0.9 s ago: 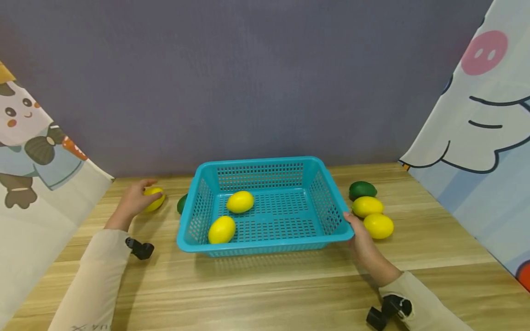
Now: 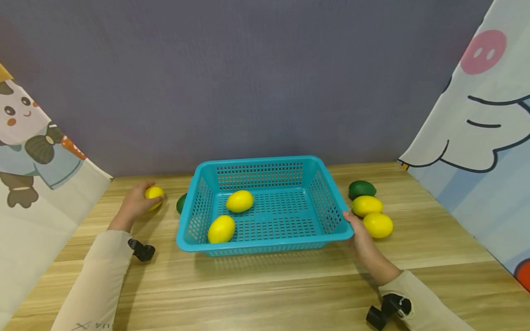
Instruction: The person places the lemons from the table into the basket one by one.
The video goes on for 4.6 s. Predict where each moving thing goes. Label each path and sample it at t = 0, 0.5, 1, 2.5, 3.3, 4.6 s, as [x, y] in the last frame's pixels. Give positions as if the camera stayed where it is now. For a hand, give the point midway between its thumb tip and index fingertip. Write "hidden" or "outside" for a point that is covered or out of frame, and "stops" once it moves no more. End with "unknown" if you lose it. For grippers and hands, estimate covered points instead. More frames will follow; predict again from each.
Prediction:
yellow lemon: [154, 198] [154, 198] [152, 197] [173, 169] [189, 166] [231, 165]
left hand: [157, 190] [157, 192] [156, 192] [180, 164] [197, 161] [240, 161]

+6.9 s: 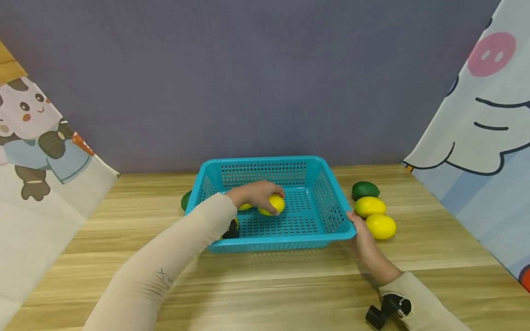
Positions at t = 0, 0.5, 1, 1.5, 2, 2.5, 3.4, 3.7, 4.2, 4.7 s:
yellow lemon: [272, 205] [270, 210] [268, 210] stops
left hand: [283, 208] [282, 213] [281, 214] [281, 212] [281, 194] [262, 175] [213, 164] [204, 166] [190, 171] [189, 181]

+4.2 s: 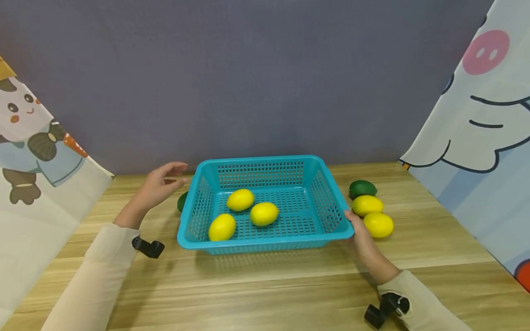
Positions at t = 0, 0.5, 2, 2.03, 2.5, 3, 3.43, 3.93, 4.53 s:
dark green lime: [182, 201] [182, 201] [183, 198] [183, 198] [182, 193] [176, 184] [176, 173] [190, 167] [213, 161]
left hand: [186, 172] [184, 182] [194, 194] [194, 193] [189, 185] [180, 174] [181, 163] [197, 157] [221, 152]

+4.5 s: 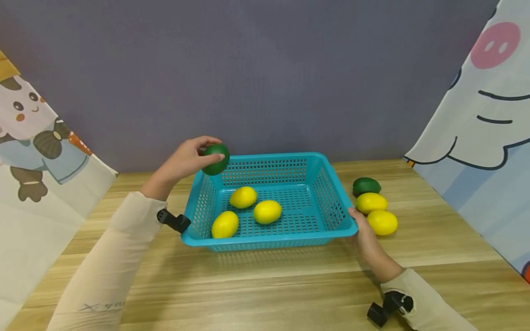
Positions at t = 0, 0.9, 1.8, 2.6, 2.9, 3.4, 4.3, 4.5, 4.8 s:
dark green lime: [215, 159] [248, 163] [277, 173] [284, 186] [286, 189] [286, 193] [284, 193] [281, 190] [281, 190]
left hand: [223, 149] [259, 155] [288, 168] [297, 182] [299, 187] [300, 189] [297, 185] [295, 182] [290, 177]

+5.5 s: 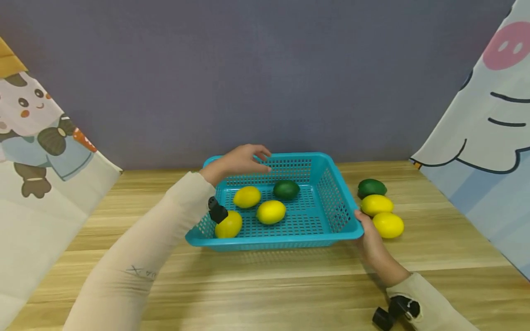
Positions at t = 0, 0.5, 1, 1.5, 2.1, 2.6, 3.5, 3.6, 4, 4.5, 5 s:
left hand: [273, 164] [253, 161] [231, 161] [208, 165] [195, 175] [201, 185] [207, 192] stops

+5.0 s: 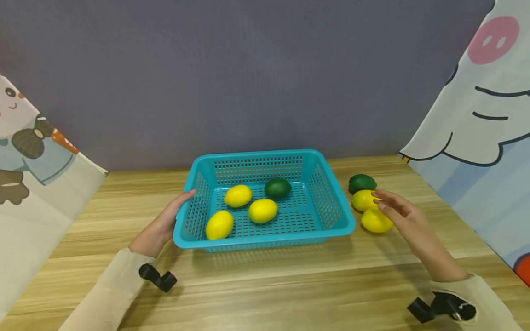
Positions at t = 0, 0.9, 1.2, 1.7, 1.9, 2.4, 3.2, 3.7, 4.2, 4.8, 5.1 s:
yellow lemon: [377, 220] [377, 220] [377, 219] [376, 219] [377, 220] [378, 219] [379, 199] [366, 188] [338, 188] [307, 199] [298, 203]
right hand: [381, 200] [390, 211] [385, 217] [383, 216] [383, 217] [386, 215] [386, 195] [372, 184] [343, 185] [309, 197] [299, 203]

